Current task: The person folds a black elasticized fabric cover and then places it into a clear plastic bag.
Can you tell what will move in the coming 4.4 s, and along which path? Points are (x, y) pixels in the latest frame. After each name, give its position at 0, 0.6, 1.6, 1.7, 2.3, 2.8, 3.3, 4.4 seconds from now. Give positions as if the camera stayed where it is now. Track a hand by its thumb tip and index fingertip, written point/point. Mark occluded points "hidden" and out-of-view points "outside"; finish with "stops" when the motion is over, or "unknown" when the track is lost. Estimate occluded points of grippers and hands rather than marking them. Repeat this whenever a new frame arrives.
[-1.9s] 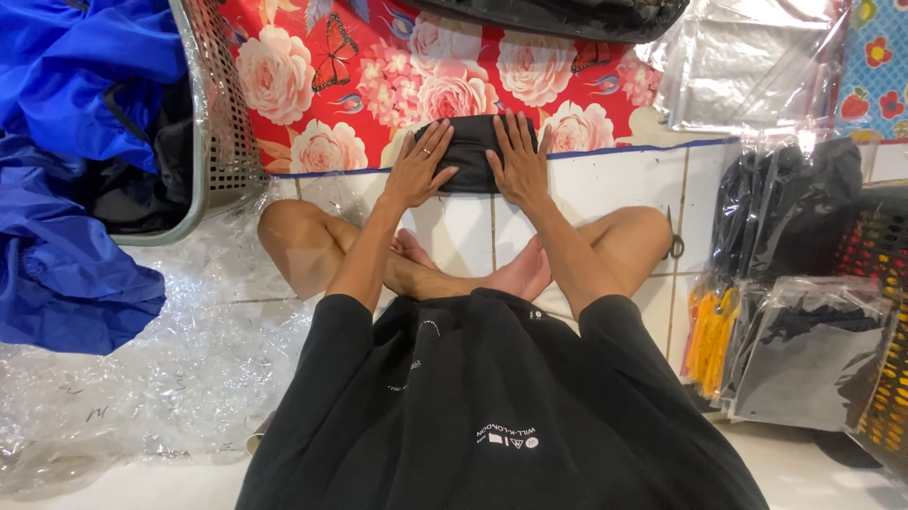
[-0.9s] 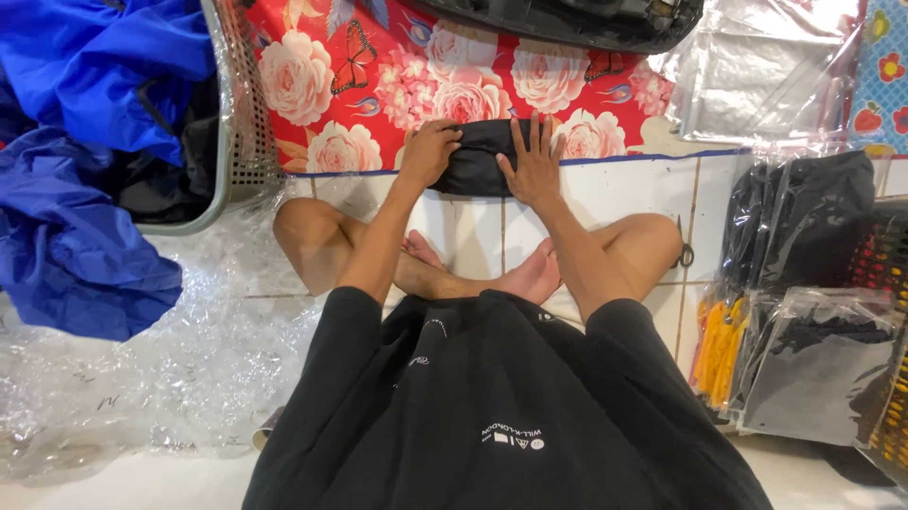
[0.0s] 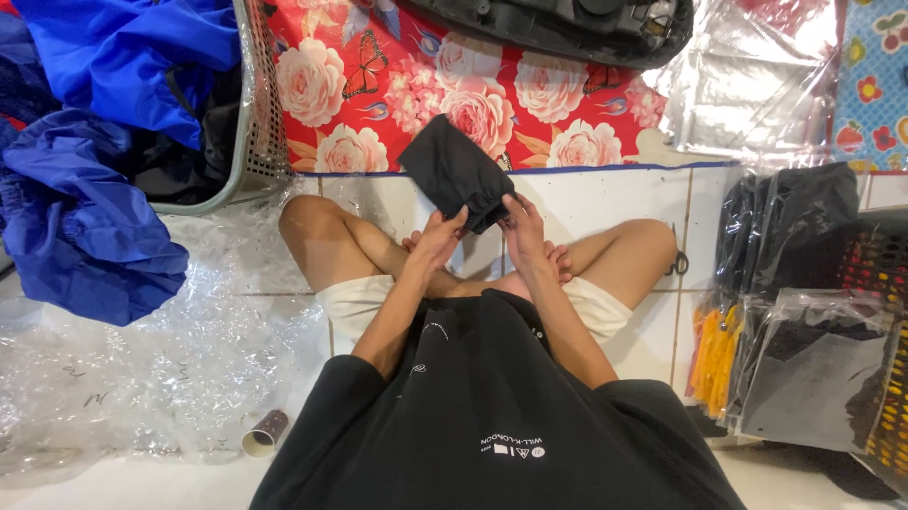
folded black fabric cover: (455, 173) (522, 172) (526, 175) (530, 176) (516, 150) (505, 153) (481, 149) (497, 173)
left hand: (471, 208)/(463, 196) (440, 182)/(441, 177) (467, 160)/(467, 133) (483, 187)/(466, 132) (451, 158)/(430, 128) (457, 166)/(436, 147) (428, 145)/(405, 125) (496, 222)/(482, 216)
right hand: (502, 193)/(510, 192) (554, 185)/(568, 173) (569, 172)/(573, 170) (575, 171)/(580, 167) (565, 159)/(570, 157) (552, 160)/(561, 161) (527, 180)/(529, 173) (529, 213)/(539, 207)

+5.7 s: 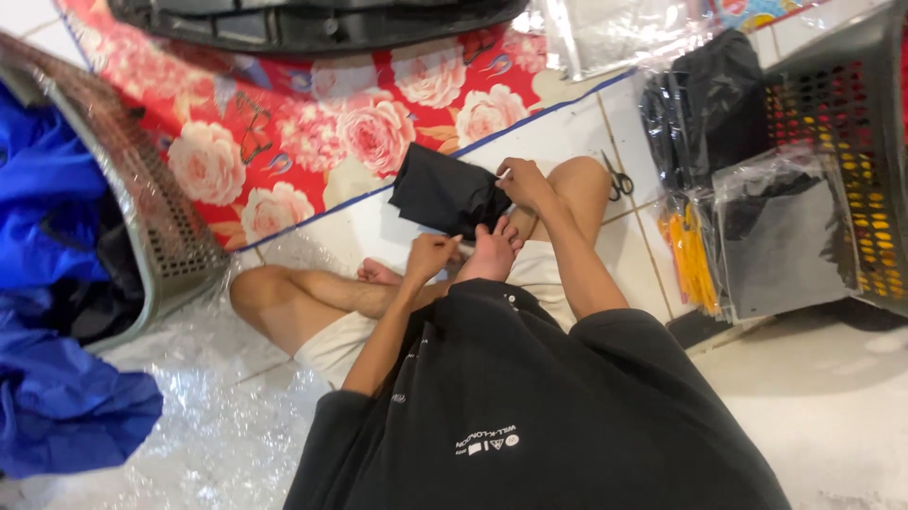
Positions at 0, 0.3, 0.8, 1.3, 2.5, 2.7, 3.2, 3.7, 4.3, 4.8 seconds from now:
clear plastic bag: hidden (596, 29) (588, 5) (591, 5) (413, 202) (400, 209) (377, 207) (377, 213) (352, 238) (392, 254)
left hand: (459, 238)/(458, 252) (428, 223)/(428, 211) (391, 254)/(390, 241) (391, 247)/(390, 240) (401, 239)/(384, 223) (365, 233)/(364, 228) (342, 234)/(353, 227) (347, 236)/(333, 219) (313, 236)/(283, 227) (410, 232)/(393, 224)
right hand: (501, 182)/(500, 173) (550, 111)/(566, 90) (595, 67)/(623, 45) (600, 55)/(621, 41) (420, 271)/(407, 269) (426, 260)/(404, 246) (430, 196)/(437, 191) (421, 219)/(427, 174) (406, 202)/(419, 185) (401, 244)/(389, 228)

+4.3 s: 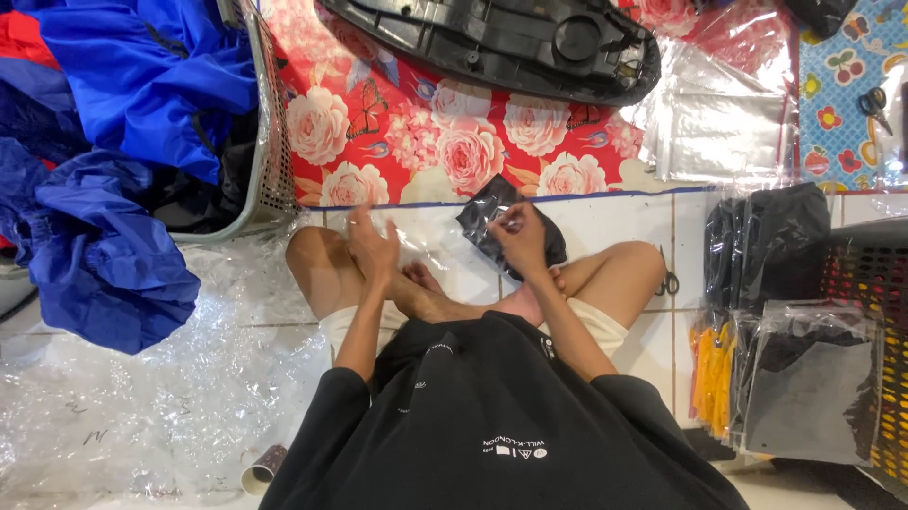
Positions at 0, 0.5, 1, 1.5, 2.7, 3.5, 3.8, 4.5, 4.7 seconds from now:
clear plastic bag: (436, 235) (464, 263) (466, 265) (484, 245) (500, 228) (519, 230) (530, 232) (518, 247) (526, 249)
left hand: (396, 222)/(376, 204) (481, 252)/(468, 240) (446, 249)/(451, 252) (462, 238)/(479, 225) (502, 262)/(532, 244) (543, 301)/(567, 292) (523, 314)/(551, 307) (438, 208)/(445, 205) (430, 211)/(436, 207)
right hand: (489, 224)/(506, 215) (470, 259)/(466, 241) (493, 260)/(480, 253) (500, 251)/(489, 234) (517, 224)/(488, 209) (525, 185)/(500, 164) (537, 186)/(516, 167) (528, 200)/(483, 190) (528, 207)/(503, 181)

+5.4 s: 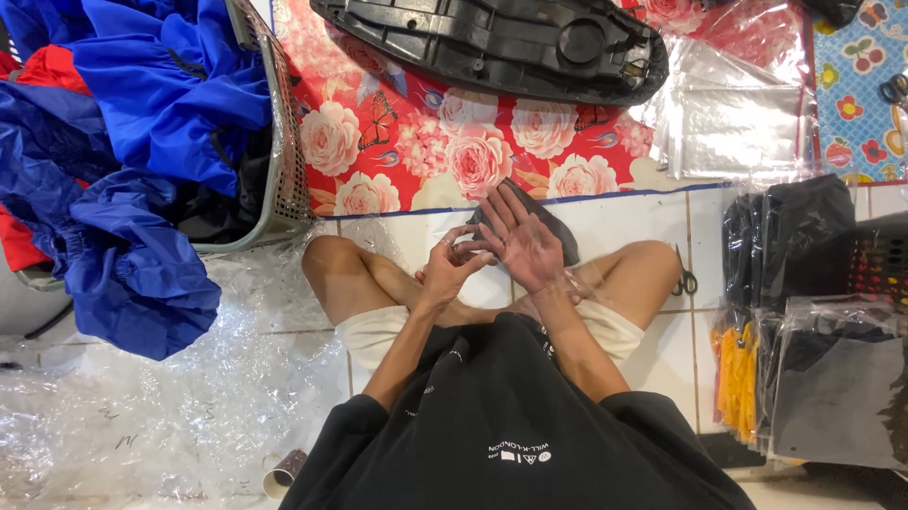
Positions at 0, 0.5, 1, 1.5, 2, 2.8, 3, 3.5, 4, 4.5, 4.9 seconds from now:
clear plastic bag: (528, 252) (533, 255) (531, 256) (538, 260) (541, 260) (538, 258) (544, 264) (538, 272) (535, 276) stops
left hand: (491, 259)/(478, 226) (483, 255)/(467, 215) (467, 222)/(468, 207) (477, 248)/(479, 238) (483, 256)/(484, 247) (474, 252)/(469, 224) (476, 244)/(471, 211) (497, 267)/(494, 237) (466, 225)/(481, 222) (463, 228)/(470, 226) (460, 220)/(466, 223)
right hand: (537, 213)/(505, 185) (534, 223)/(524, 179) (531, 233)/(505, 190) (508, 239)/(499, 210) (525, 229)/(492, 197) (509, 232)/(488, 208) (493, 247)/(471, 224) (488, 268)/(463, 249) (486, 266)/(467, 237) (489, 272)/(468, 240) (487, 286)/(465, 272)

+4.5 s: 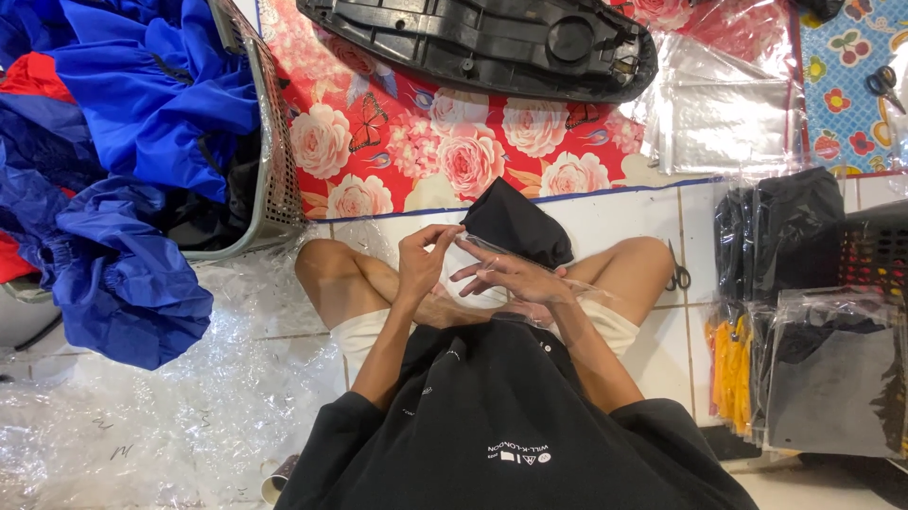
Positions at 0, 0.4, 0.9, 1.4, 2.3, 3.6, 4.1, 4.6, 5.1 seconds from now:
clear plastic bag: (526, 278) (525, 279) (510, 280) (514, 286) (521, 269) (487, 256) (511, 267) (498, 261) (455, 242)
left hand: (456, 230)/(462, 228) (452, 222)/(459, 225) (467, 228)/(473, 230) (480, 237)/(483, 237) (472, 255)/(472, 255) (419, 232)/(410, 231) (449, 229)/(453, 222) (426, 220)/(436, 229) (379, 204)/(389, 211)
right hand: (482, 274)/(461, 242) (480, 288)/(459, 273) (454, 304)/(453, 300) (532, 269)/(485, 259) (483, 250)/(465, 269) (509, 227)/(493, 209) (469, 266)/(462, 225) (480, 257)/(460, 251) (523, 226)/(494, 221)

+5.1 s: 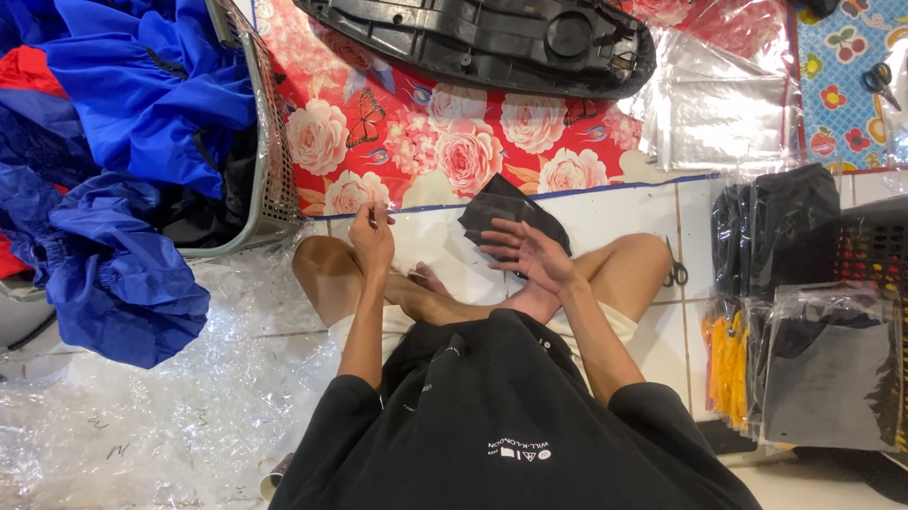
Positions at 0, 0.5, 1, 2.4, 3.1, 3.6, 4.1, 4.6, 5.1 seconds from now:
clear plastic bag: (454, 241) (425, 217) (426, 206) (430, 216) (407, 237) (405, 228) (413, 211) (416, 205) (421, 193)
left hand: (378, 202)/(388, 209) (386, 204)/(369, 190) (479, 226)/(461, 202) (444, 201)/(435, 195) (390, 250)/(375, 232) (472, 237)/(463, 216) (451, 221)/(464, 220) (446, 214)/(457, 198) (435, 223)/(449, 204)
right hand: (523, 224)/(493, 220) (493, 205)/(490, 174) (490, 193)/(465, 191) (481, 202)/(461, 203) (459, 206)/(471, 181) (467, 205)/(458, 193) (468, 237)/(458, 227) (464, 236)/(467, 195) (533, 252)/(552, 217)

